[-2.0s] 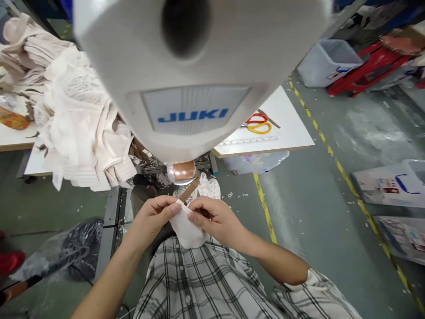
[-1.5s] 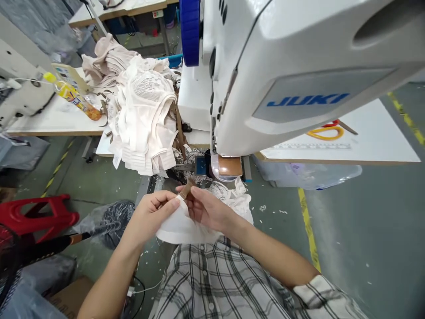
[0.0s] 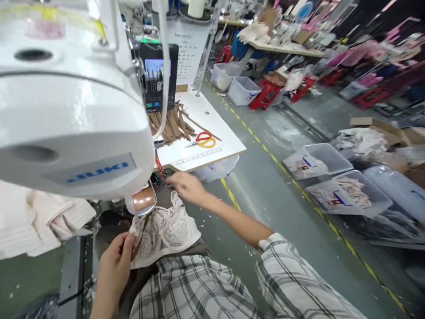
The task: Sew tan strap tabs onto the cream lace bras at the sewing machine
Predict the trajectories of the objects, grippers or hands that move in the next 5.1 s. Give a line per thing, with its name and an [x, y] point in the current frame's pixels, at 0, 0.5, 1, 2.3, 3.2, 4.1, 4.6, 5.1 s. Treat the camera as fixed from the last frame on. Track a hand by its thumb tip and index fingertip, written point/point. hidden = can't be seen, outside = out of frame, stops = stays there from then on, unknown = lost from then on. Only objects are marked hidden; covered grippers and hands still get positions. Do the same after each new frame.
cream lace bra with tan straps: [165, 230] [154, 241] [153, 235] [147, 236] [157, 238] [159, 210] [158, 207] [159, 206]
scissors with red and yellow handles: [203, 140] [204, 154] [165, 236] [156, 241] [194, 149] stops
left hand: [135, 235]/[136, 240] [122, 236]/[128, 242] [130, 234]/[136, 231] [122, 231]/[126, 238] [114, 231]/[117, 231] [142, 215]/[144, 204] [137, 208]/[138, 199] [137, 208]/[138, 199]
right hand: [177, 182]/[168, 179] [206, 159]/[205, 151] [168, 246]/[160, 229] [159, 246]/[151, 232] [182, 177]/[180, 172] [148, 182]/[153, 182] [141, 175]/[143, 175] [139, 174]/[141, 174]

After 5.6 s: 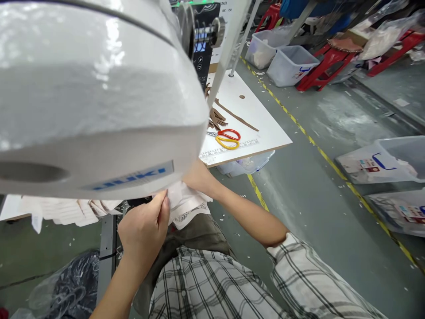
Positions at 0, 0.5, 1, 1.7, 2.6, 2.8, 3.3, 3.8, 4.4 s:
cream lace bra with tan straps: [186, 204] [185, 205] [180, 206] [175, 215] [182, 229] [182, 229] [182, 228] [177, 252] [176, 253]
left hand: [163, 202]/[163, 192] [161, 203]/[161, 193] [154, 204]/[155, 195] [151, 208]/[153, 199] [170, 241]/[175, 240] [170, 244]/[175, 240] [168, 242]/[172, 238] [184, 260]/[187, 256] [184, 261]/[186, 259]
right hand: [165, 166]/[166, 165] [168, 168]/[166, 165] [169, 170]/[167, 172] [176, 181]/[178, 182] [191, 268]/[186, 278] [190, 268]/[186, 279] [187, 271]/[183, 282] [180, 235]/[182, 235] [180, 236]/[183, 237]

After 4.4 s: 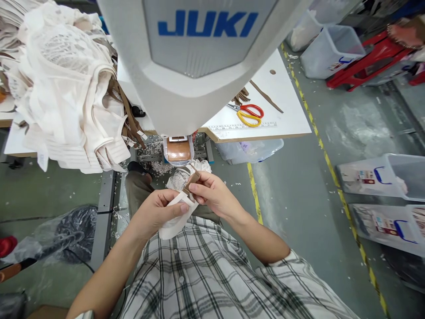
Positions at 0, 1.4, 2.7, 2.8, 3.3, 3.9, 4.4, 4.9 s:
cream lace bra with tan straps: [182, 200] [185, 186] [185, 187] [192, 188] [202, 195] [180, 192] [176, 191] [182, 186]
left hand: [190, 206]/[189, 208] [175, 198]/[176, 194] unknown
right hand: [188, 185]/[190, 189] [194, 217]/[190, 219] [220, 168]/[221, 167] [222, 169]/[221, 167] [203, 194]/[198, 193] [208, 190]/[207, 198] [179, 186]/[174, 185] [183, 172]/[184, 178]

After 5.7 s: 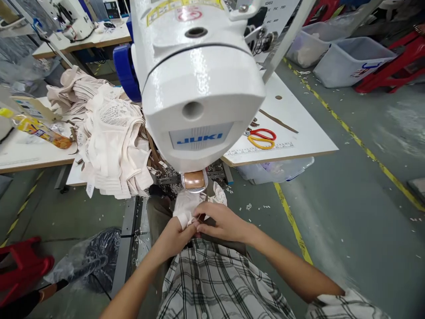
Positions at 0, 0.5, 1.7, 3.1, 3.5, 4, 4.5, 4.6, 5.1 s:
cream lace bra with tan straps: [193, 206] [197, 209] [193, 206] [199, 204] [200, 207] [197, 211] [193, 193] [193, 193] [195, 190]
left hand: [198, 223]/[196, 234] [202, 222]/[201, 231] [200, 219]/[199, 213] [205, 216]/[204, 212] [206, 212]/[205, 208] [192, 205]/[195, 202] [189, 218]/[178, 181] [194, 211]/[195, 188] [192, 198]/[200, 179]
right hand: [198, 227]/[194, 218] [201, 228]/[203, 222] [204, 214]/[205, 219] [211, 215]/[210, 210] [211, 215]/[213, 217] [210, 209]/[211, 211] [208, 182]/[220, 183] [206, 180]/[220, 180] [205, 176]/[201, 175]

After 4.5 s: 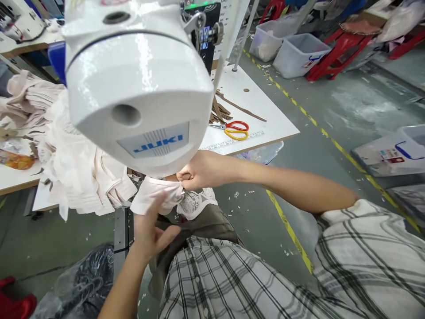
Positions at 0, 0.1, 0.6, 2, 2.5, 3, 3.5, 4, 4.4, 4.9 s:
cream lace bra with tan straps: [174, 198] [175, 198] [178, 195] [182, 193] [184, 193] [184, 192] [185, 191] [184, 191] [190, 205] [184, 202]
left hand: [173, 225]/[157, 189] [180, 216]/[177, 192] [176, 203]/[181, 182] [180, 198]/[177, 176] [185, 195]/[176, 175] [185, 195]/[175, 176] [184, 195]/[175, 174] [184, 200]/[166, 176] [217, 234]/[196, 205] [188, 209]/[190, 227]
right hand: [188, 185]/[199, 184] [186, 183]/[199, 180] [185, 179]/[181, 178] [173, 157]/[170, 145] [175, 156]/[166, 145] [175, 154]/[169, 146] [175, 154]/[170, 147] [183, 153]/[182, 144] [200, 197]/[201, 202] [191, 212]/[190, 214]

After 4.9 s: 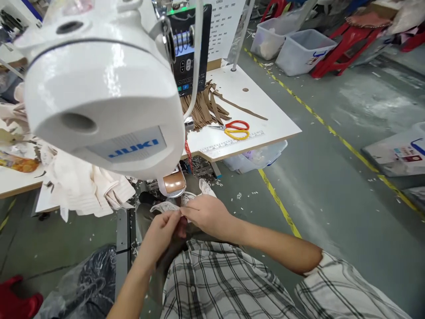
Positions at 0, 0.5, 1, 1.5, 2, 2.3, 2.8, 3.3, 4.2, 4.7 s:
cream lace bra with tan straps: [179, 204] [177, 207] [191, 203] [176, 212] [177, 209] [174, 212] [168, 212] [169, 213] [186, 211] [167, 202]
scissors with red and yellow handles: [233, 129] [233, 129] [233, 129] [242, 169] [197, 223] [204, 226] [184, 228] [192, 224] [223, 128] [223, 128]
left hand: [182, 211]/[184, 229] [174, 215]/[179, 221] [170, 208]/[173, 219] [161, 212]/[169, 213] [168, 214]/[171, 226] [161, 216]/[168, 220] [159, 215]/[162, 221] [155, 215]/[158, 225] [181, 228]/[186, 206] unknown
right hand: [186, 214]/[186, 216] [178, 214]/[174, 209] [228, 140]/[220, 132] [237, 173]/[236, 163] [202, 230]/[193, 215] [208, 230]/[197, 218] [190, 233]/[181, 217] [200, 225]/[191, 216] [193, 190]/[195, 194] [176, 187]/[176, 187]

